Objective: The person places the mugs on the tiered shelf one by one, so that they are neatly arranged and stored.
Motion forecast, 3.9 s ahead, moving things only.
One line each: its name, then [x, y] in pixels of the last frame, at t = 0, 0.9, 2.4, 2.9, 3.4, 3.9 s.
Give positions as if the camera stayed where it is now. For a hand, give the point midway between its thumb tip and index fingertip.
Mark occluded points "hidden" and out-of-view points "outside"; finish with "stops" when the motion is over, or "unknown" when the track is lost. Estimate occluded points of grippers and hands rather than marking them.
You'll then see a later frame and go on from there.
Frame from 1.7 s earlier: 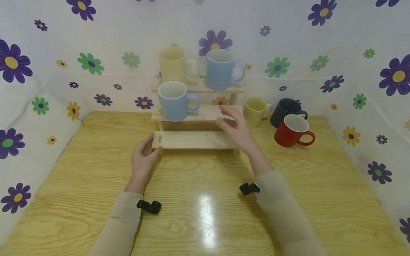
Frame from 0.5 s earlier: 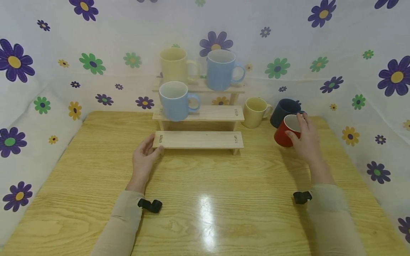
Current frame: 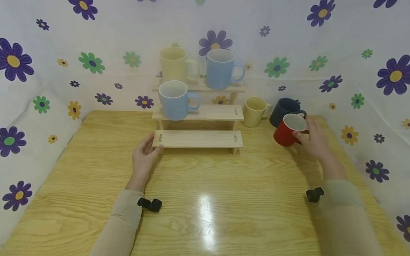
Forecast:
red mug: [290, 130] [290, 129] [279, 131] [268, 121] [247, 106] [227, 99]
right hand: [298, 123] [300, 124] [294, 125] [285, 114] [264, 98] [242, 91]

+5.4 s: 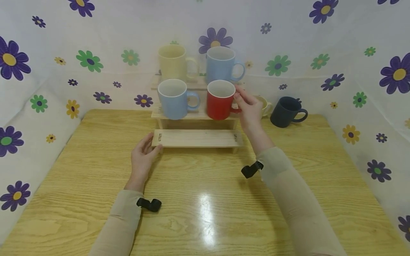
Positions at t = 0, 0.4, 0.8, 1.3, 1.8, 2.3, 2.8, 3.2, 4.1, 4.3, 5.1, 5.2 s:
right hand: [235, 90] [235, 91] [236, 94] [244, 101] [251, 111] [259, 111] [264, 109] [270, 105] [293, 104] [294, 105] stops

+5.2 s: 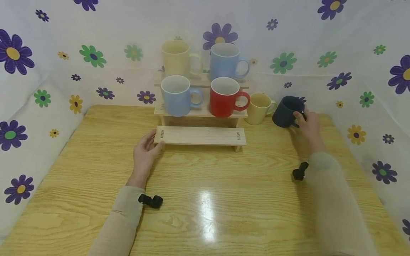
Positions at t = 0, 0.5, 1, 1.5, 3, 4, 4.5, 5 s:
dark blue mug: [288, 112] [290, 114] [289, 118] [281, 123] [220, 131] [183, 130] [176, 129] [176, 129]
right hand: [298, 107] [300, 110] [298, 113] [292, 117] [232, 124] [195, 123] [188, 122] [189, 121]

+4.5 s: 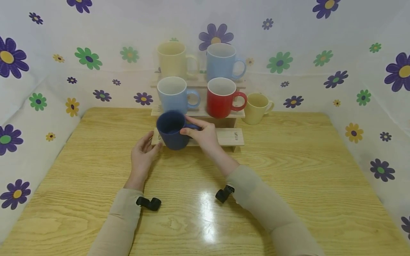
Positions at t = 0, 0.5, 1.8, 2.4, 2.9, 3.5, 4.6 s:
right hand: [185, 122] [186, 122] [233, 134] [253, 114] [256, 101] [258, 99] [256, 105]

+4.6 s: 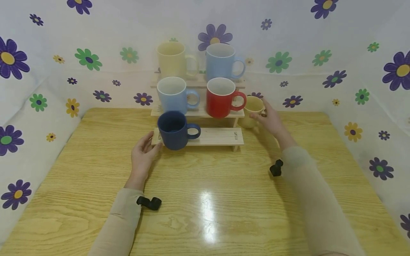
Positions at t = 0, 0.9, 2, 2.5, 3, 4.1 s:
pale yellow mug: [252, 112] [250, 115] [259, 121] [240, 122] [221, 126] [219, 131]
right hand: [255, 105] [259, 108] [273, 113] [258, 112] [238, 117] [236, 121]

